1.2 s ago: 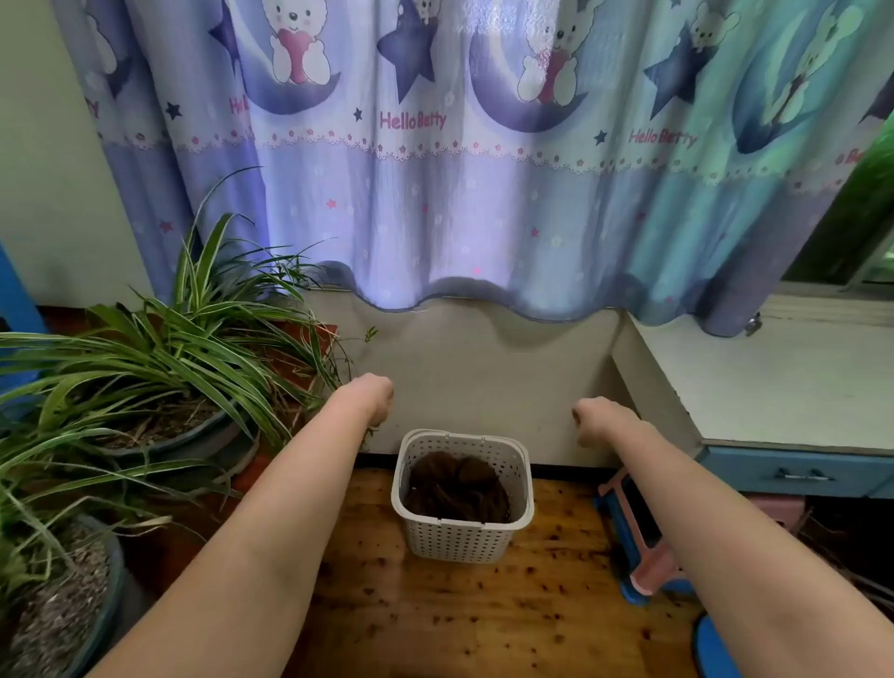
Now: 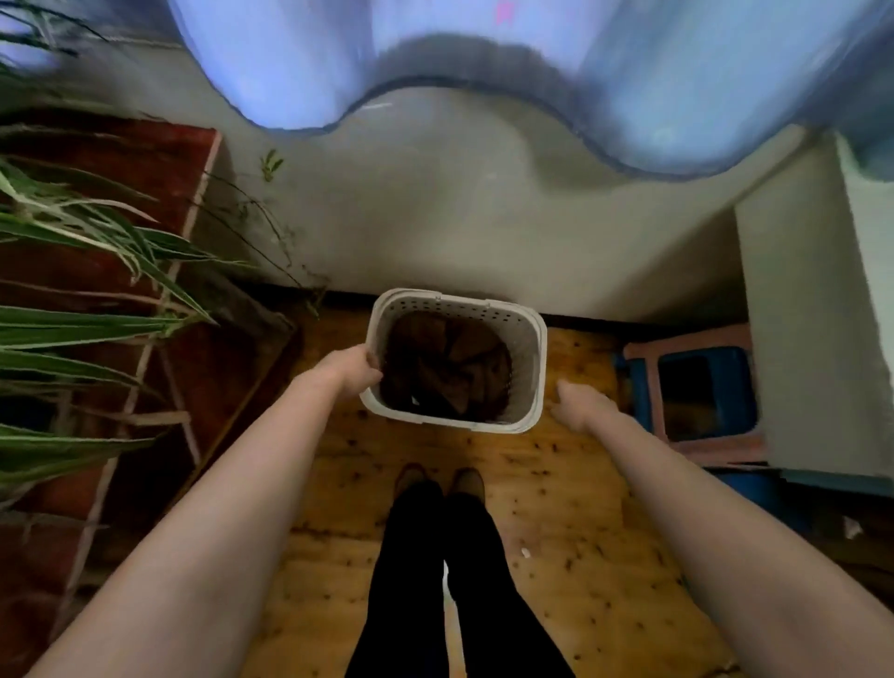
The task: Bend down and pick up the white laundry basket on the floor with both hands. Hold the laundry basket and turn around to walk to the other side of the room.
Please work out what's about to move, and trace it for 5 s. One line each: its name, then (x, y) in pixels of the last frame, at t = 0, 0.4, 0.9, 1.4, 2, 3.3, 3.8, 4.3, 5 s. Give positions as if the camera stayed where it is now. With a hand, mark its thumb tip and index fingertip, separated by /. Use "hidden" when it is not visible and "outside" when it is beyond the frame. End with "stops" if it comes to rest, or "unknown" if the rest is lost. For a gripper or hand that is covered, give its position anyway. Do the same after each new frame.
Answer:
white laundry basket with brown cloth: (454, 362) (454, 362) (455, 364) (455, 367) (489, 343) outside outside outside outside
left hand: (380, 372)/(376, 365) (380, 361)/(365, 347) (375, 350)/(358, 337) (375, 335)/(364, 342) (284, 299)/(279, 318) outside unknown
right hand: (552, 404)/(551, 389) (530, 377)/(540, 363) (525, 372)/(554, 362) (529, 358)/(533, 364) (645, 265)/(659, 308) outside unknown

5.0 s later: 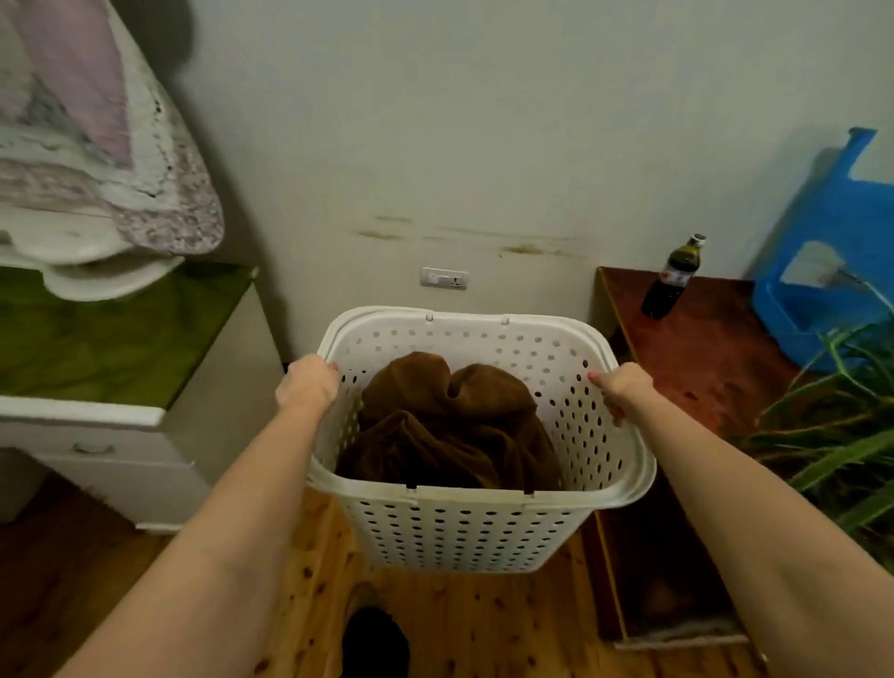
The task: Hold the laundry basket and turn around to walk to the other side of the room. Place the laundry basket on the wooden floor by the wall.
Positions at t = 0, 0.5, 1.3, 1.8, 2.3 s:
white laundry basket with brown cloth: (472, 433) (409, 336) (419, 374) (417, 374) (415, 381)
left hand: (334, 361)/(320, 379) (318, 281)/(310, 298) (362, 356)/(351, 365) (362, 364)/(356, 363) (363, 374)/(357, 369)
right hand: (587, 375)/(604, 396) (501, 313)/(509, 331) (479, 359)/(484, 370) (478, 367)/(479, 370) (474, 378)/(475, 378)

